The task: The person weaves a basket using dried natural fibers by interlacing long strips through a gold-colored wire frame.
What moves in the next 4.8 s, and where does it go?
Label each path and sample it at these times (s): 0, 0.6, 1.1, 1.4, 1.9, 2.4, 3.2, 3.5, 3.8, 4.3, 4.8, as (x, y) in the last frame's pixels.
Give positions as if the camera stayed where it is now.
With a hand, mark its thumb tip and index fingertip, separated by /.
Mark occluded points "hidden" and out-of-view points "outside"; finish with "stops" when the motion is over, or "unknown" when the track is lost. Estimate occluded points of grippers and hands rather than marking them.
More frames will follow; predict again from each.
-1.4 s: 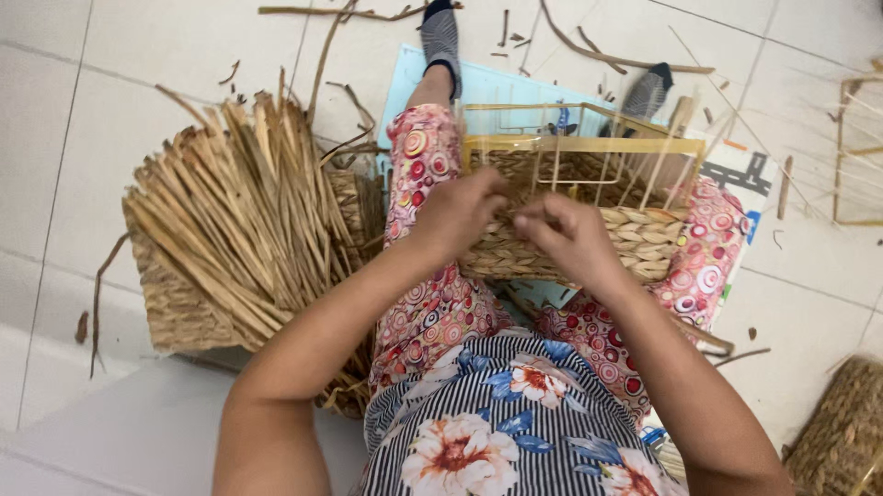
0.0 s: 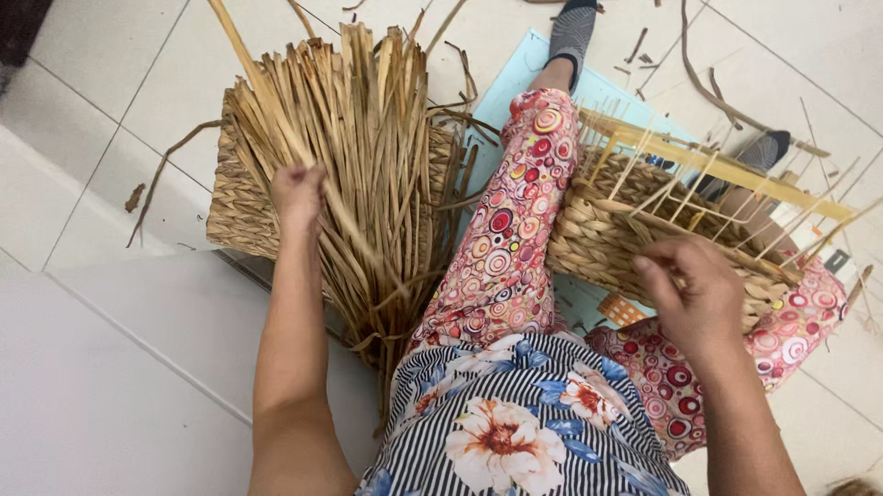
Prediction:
wide pale dried fiber strip: (294, 145) (546, 171) (790, 297) (785, 314) (793, 328) (782, 295) (785, 305) (791, 357) (786, 358) (647, 287) (669, 349)
thin brown dried fiber strip: (660, 255) (706, 326) (706, 326) (704, 325) (700, 324) (696, 322) (750, 214) (771, 172) (726, 139) (771, 280) (818, 338)
left hand: (321, 168)/(312, 165) (484, 122)/(482, 109) (620, 212)/(616, 206) (643, 267)/(643, 264) (646, 248)/(639, 246) (611, 239)/(617, 236) (633, 225)/(637, 217) (638, 236)/(636, 231) (625, 237)/(642, 236) (649, 223)/(651, 215) (636, 225)/(650, 217)
right hand: (638, 259)/(651, 254) (745, 304)/(742, 285) (853, 361)/outside (671, 287)/(672, 264) (663, 271)/(666, 261) (626, 234)/(632, 227) (707, 235)/(709, 229) (664, 229)/(654, 214) (645, 199)/(668, 189) (677, 258)/(663, 242) (726, 264)/(745, 236)

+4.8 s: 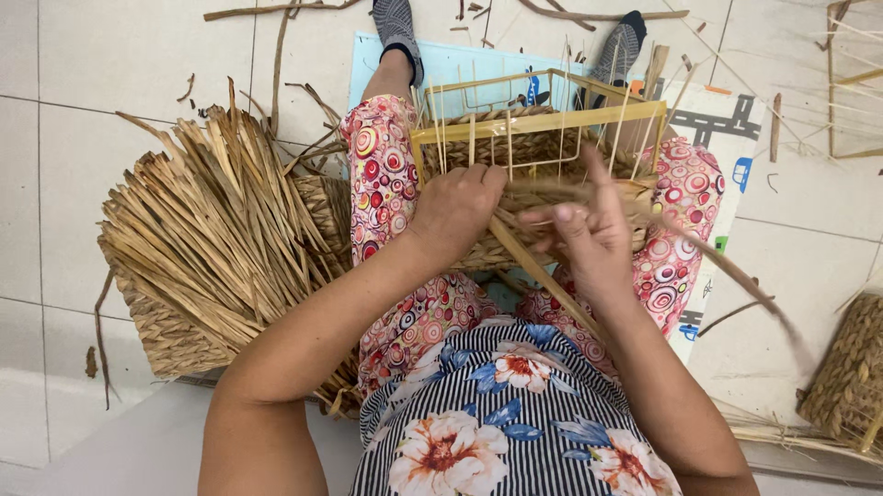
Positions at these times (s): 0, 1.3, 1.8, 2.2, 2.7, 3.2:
wide pale dried fiber strip: (563, 296) (672, 122) (662, 104) (704, 119) (671, 183) (659, 232)
thin brown dried fiber strip: (676, 231) (680, 211) (701, 269) (638, 271) (556, 262) (648, 288)
left hand: (488, 193)/(493, 181) (515, 188)/(503, 180) (513, 198)/(506, 189) (506, 199)/(505, 192) (517, 185)/(504, 192) (520, 189)/(515, 173)
right hand: (565, 201)/(582, 161) (553, 200)/(544, 174) (528, 233)/(531, 225) (542, 185)/(530, 196) (573, 197)/(572, 190) (523, 271)/(540, 217)

